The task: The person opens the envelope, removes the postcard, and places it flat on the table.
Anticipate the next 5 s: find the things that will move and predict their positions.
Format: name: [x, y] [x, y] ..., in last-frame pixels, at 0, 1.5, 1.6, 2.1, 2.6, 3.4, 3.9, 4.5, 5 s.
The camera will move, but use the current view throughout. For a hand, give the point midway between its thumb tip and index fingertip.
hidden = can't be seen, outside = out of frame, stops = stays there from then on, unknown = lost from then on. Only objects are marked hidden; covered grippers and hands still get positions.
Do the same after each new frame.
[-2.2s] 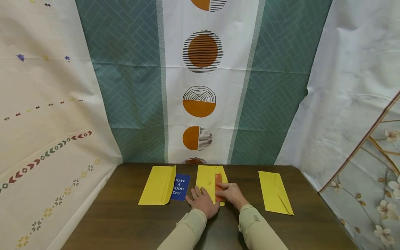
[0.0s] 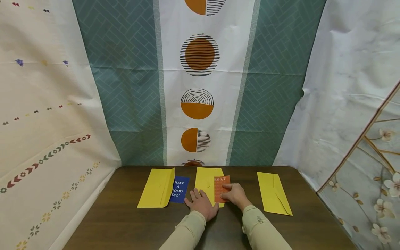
orange postcard: [222, 189] [234, 189] [236, 189] [233, 189] stops
yellow envelope: [274, 192] [274, 192] [274, 192] [274, 192] [274, 192] [274, 192] [274, 192] [273, 192] [264, 193]
left hand: [208, 198] [208, 198] [208, 198] [208, 198] [207, 197] [214, 200] [242, 213] [263, 217] [265, 219]
right hand: [220, 191] [234, 191] [237, 190] [233, 191] [230, 191] [249, 191] [286, 191] [283, 195] [273, 198]

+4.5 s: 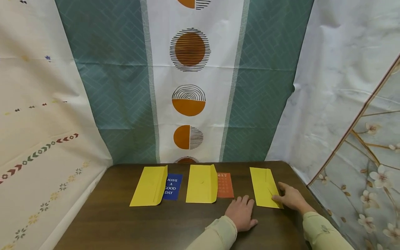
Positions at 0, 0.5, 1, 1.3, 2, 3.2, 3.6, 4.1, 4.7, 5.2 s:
yellow envelope: [265, 187] [256, 188] stops
right hand: [275, 190] [265, 193] [260, 193] [267, 191] [269, 191] [265, 184] [264, 184] [260, 182] [265, 180] [262, 188]

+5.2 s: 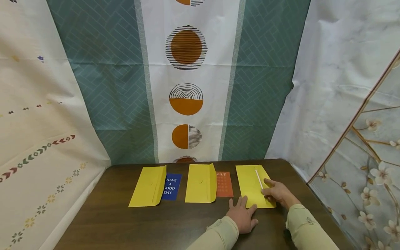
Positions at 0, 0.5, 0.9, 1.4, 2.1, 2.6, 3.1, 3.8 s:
white postcard with red design: [260, 183] [261, 182] [261, 181] [262, 182] [264, 183] [269, 184] [271, 184] [285, 185]
right hand: [262, 186] [261, 185] [262, 187] [263, 188] [263, 188] [269, 189] [274, 189] [288, 190]

